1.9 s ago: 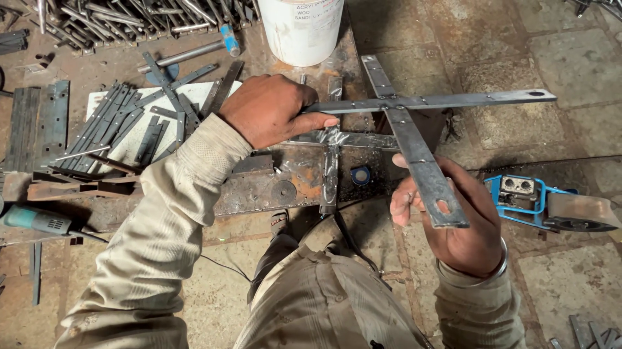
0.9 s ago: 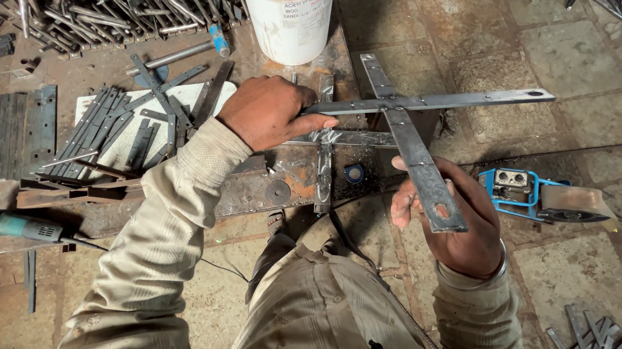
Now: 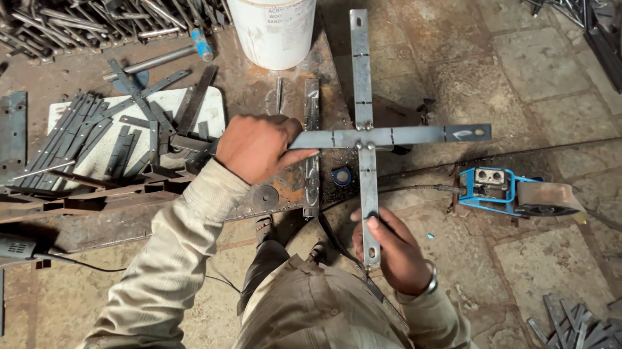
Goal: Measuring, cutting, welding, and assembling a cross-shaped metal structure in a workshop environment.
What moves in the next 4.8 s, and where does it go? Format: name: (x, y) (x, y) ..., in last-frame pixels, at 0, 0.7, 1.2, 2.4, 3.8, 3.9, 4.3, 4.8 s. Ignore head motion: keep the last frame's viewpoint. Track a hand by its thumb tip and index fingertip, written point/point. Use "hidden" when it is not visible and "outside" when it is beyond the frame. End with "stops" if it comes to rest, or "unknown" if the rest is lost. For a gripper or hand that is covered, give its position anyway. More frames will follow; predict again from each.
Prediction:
welded steel cross with slotted ends: (365, 138) (355, 156) (322, 163) (33, 121) (109, 51) (172, 59) (315, 124) (346, 152)
steel try square: (190, 116) (190, 116) (190, 116) (190, 116) (354, 125) (365, 144) (383, 189) (406, 205)
left hand: (314, 156)/(281, 142) (278, 192)/(273, 206) (290, 209)/(303, 199) (75, 177)/(104, 191) (125, 136)/(165, 154) (174, 147)/(202, 164) (297, 200)/(297, 210) (323, 223)/(323, 223)
right hand: (374, 219)/(357, 216) (352, 227)/(344, 232) (330, 234)/(326, 235) (250, 153)/(255, 151) (381, 128)/(350, 123) (341, 174)/(328, 164) (317, 215)/(327, 183) (337, 229)/(343, 196)

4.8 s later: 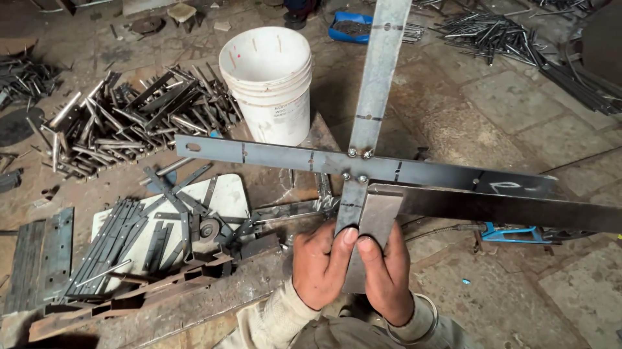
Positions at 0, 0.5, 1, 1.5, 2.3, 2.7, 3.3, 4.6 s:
welded steel cross with slotted ends: (358, 166) (359, 164) (348, 167) (337, 167) (362, 166) (340, 167) (332, 166) (322, 166)
steel try square: (423, 202) (423, 198) (421, 197) (409, 196) (425, 196) (408, 195) (404, 193) (400, 193)
left hand: (353, 229)/(353, 235) (357, 229)/(358, 232) (353, 231)/(354, 238) (345, 229)/(348, 234) (362, 227)/(363, 233) (349, 231)/(351, 236) (343, 228)/(345, 238) (337, 228)/(339, 234)
right hand: (367, 240)/(365, 211) (370, 234)/(369, 206) (373, 232)/(367, 206) (366, 233)/(373, 201) (375, 231)/(371, 208) (363, 232)/(363, 208) (367, 231)/(368, 198) (365, 233)/(365, 201)

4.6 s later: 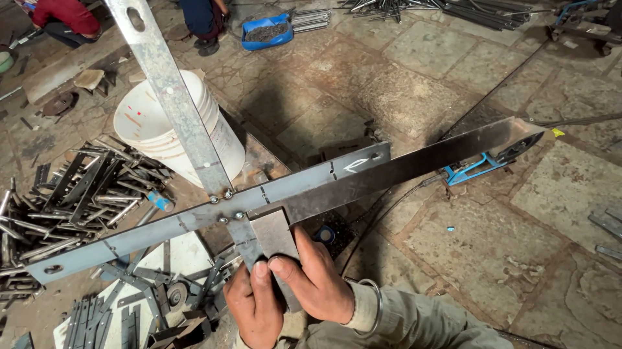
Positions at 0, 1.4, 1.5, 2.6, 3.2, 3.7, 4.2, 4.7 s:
welded steel cross with slotted ends: (226, 207) (258, 196) (258, 195) (262, 193) (255, 196) (210, 225) (213, 243) (251, 254)
steel try square: (311, 203) (329, 198) (330, 199) (326, 197) (323, 201) (388, 220) (375, 231) (384, 180)
left hand: (259, 263)/(270, 264) (272, 258)/(279, 263) (272, 257)/(280, 263) (275, 254)/(284, 260) (270, 255)/(281, 260) (233, 274)/(239, 296) (238, 293)/(238, 304) (254, 314)/(249, 311)
right hand: (277, 261)/(274, 226) (293, 253)/(286, 227) (294, 252)/(288, 226) (298, 247)/(289, 225) (298, 250)/(290, 233) (371, 239)/(367, 244) (378, 247)/(370, 256) (377, 216)/(374, 217)

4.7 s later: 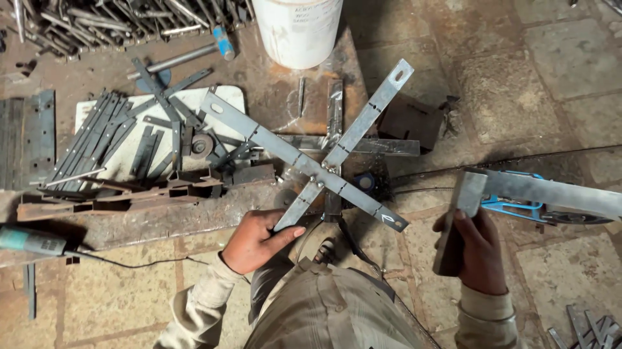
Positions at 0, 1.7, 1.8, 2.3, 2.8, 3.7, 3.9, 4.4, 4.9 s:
welded steel cross with slotted ends: (323, 174) (365, 113) (374, 101) (332, 79) (307, 84) (373, 130) (374, 132) (372, 134) (343, 133)
steel try square: (499, 185) (427, 153) (433, 150) (405, 163) (428, 175) (454, 188) (458, 190) (457, 188) (443, 189)
right hand: (462, 213)/(454, 210) (361, 197)/(373, 177) (360, 195)/(375, 173) (330, 203)/(345, 181) (383, 194)/(374, 183) (377, 211)/(373, 188) (379, 213)/(377, 185) (378, 211)/(376, 187) (367, 217)/(372, 184)

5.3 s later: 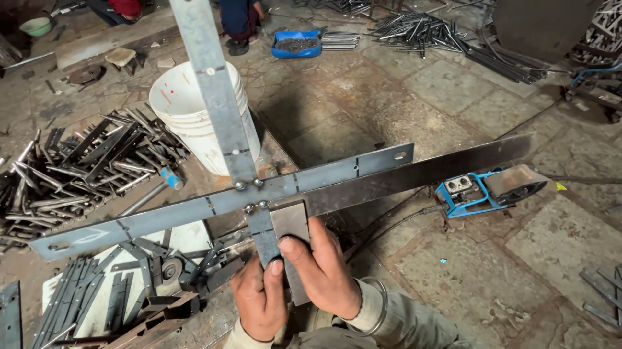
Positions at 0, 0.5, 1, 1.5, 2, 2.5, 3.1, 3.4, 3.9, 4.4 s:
welded steel cross with slotted ends: (253, 196) (244, 196) (244, 196) (244, 197) (257, 194) (271, 190) (270, 187) (271, 187) (259, 182) (212, 167)
steel try square: (328, 198) (323, 198) (322, 199) (322, 199) (329, 196) (339, 194) (337, 195) (335, 193) (343, 191) (327, 232)
left hand: (276, 260)/(279, 253) (273, 261)/(275, 253) (273, 260)/(275, 255) (272, 261)/(274, 255) (277, 260)/(281, 256) (285, 259)/(283, 263) (283, 258)/(282, 264) (283, 257)/(282, 262) (273, 249)/(277, 261) (244, 218)/(255, 234)
right hand: (287, 242)/(288, 232) (282, 243)/(285, 234) (282, 244)/(283, 229) (281, 243)/(287, 235) (284, 242)/(281, 217) (297, 236)/(294, 227) (296, 235)/(290, 222) (294, 233)/(287, 218) (314, 227)/(306, 217) (317, 266)/(311, 258)

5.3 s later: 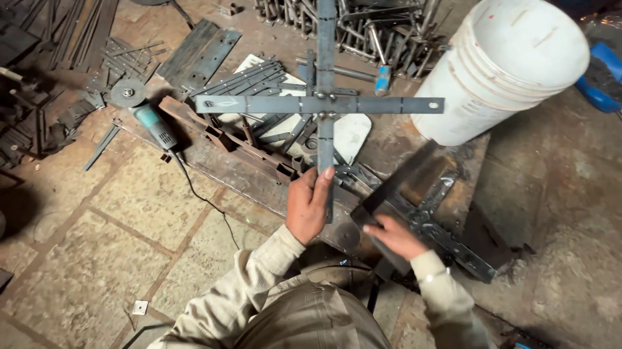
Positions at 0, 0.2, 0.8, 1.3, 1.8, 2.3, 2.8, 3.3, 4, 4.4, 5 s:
welded steel cross with slotted ends: (326, 105) (294, 88) (284, 56) (309, 51) (373, 88) (369, 153) (362, 175) (358, 170) (352, 165) (362, 179) (386, 207)
steel try square: (374, 202) (360, 162) (345, 119) (329, 106) stops
left hand: (329, 169)/(327, 188) (304, 151)/(303, 172) (290, 111)/(290, 132) (312, 107)/(312, 128) (376, 159)/(374, 170) (306, 126)/(319, 78) (308, 161)/(301, 136) (301, 181)/(287, 171) (307, 190)/(288, 184) (326, 215)/(306, 209) (357, 246)/(343, 241)
right hand: (367, 228)/(375, 216) (358, 184)/(365, 175) (343, 148)/(347, 135) (331, 181)/(316, 171) (380, 189)/(372, 187) (437, 225)/(430, 229) (455, 227)/(444, 225) (473, 165)/(464, 171) (469, 238)/(481, 227) (451, 219)/(459, 179) (506, 265)/(517, 232)

